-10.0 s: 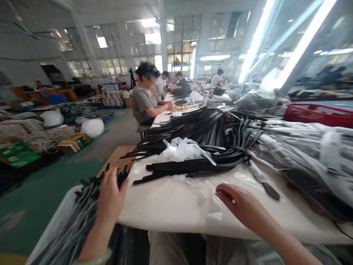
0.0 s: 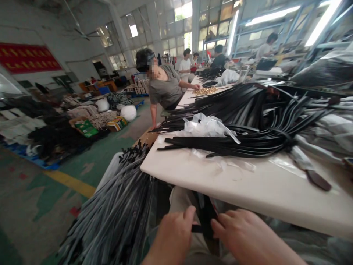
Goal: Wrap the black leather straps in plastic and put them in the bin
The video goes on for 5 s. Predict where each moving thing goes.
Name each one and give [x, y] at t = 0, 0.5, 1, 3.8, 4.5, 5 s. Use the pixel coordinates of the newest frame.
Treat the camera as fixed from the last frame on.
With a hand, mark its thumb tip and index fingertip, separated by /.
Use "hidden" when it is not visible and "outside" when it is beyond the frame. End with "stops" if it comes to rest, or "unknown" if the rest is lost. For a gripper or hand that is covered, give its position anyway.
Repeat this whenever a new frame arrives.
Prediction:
clear plastic sleeve: hidden hidden hidden hidden [177, 202] [182, 210]
black leather strap: hidden hidden hidden hidden [187, 141] [255, 216]
right hand: [226, 234]/[221, 239] [204, 211]/[199, 193] [251, 190]/[245, 188] [204, 188]/[201, 187] [198, 147]/[196, 148] [269, 212]/[255, 200]

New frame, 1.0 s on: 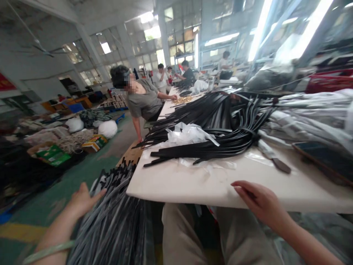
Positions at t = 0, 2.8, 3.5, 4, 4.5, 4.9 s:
clear plastic sleeve: hidden hidden [172, 225] [178, 233] [190, 233] [193, 233]
black leather strap: hidden hidden [173, 153] [245, 219] [247, 221] [240, 215]
right hand: [238, 190]/[233, 189] [196, 200]/[194, 199] [184, 157]/[183, 158] [255, 211]/[241, 202] [262, 222]/[248, 217] [251, 218]/[241, 215]

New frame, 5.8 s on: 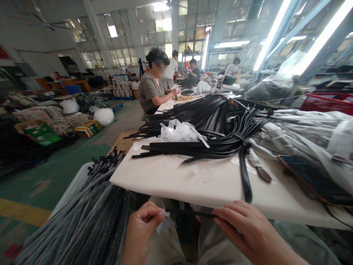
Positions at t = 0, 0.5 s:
clear plastic sleeve: [163, 220] [170, 216]
left hand: [166, 212]/[165, 215] [169, 218]/[173, 219]

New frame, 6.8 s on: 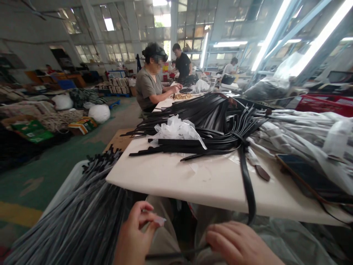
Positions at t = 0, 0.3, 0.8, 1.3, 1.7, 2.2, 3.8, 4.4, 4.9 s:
clear plastic sleeve: [158, 220] [157, 220] [160, 220] [139, 235] [117, 250] hidden hidden hidden hidden
black leather strap: hidden [261, 206] [266, 209] [247, 207] [230, 203] [223, 215] hidden hidden hidden
left hand: [158, 216]/[151, 210] [157, 216]/[150, 209] [159, 218]/[161, 210] [171, 238]/[178, 242] [156, 237]/[159, 242] [157, 256]/[161, 235] [95, 157]/[87, 158] [136, 132]/[136, 133] unknown

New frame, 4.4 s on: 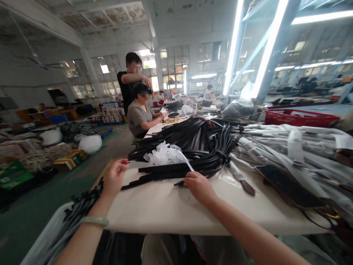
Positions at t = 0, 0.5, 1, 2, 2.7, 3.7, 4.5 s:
clear plastic sleeve: [135, 164] hidden hidden [170, 192] [168, 195] [124, 209] [99, 229]
black leather strap: [182, 183] [182, 180] [182, 183] [182, 185] [179, 191] [173, 191] [171, 194]
right hand: [185, 182]/[182, 182] [185, 181]/[181, 179] [185, 183]/[184, 183] [185, 186]/[185, 189] [184, 194]/[185, 192] stops

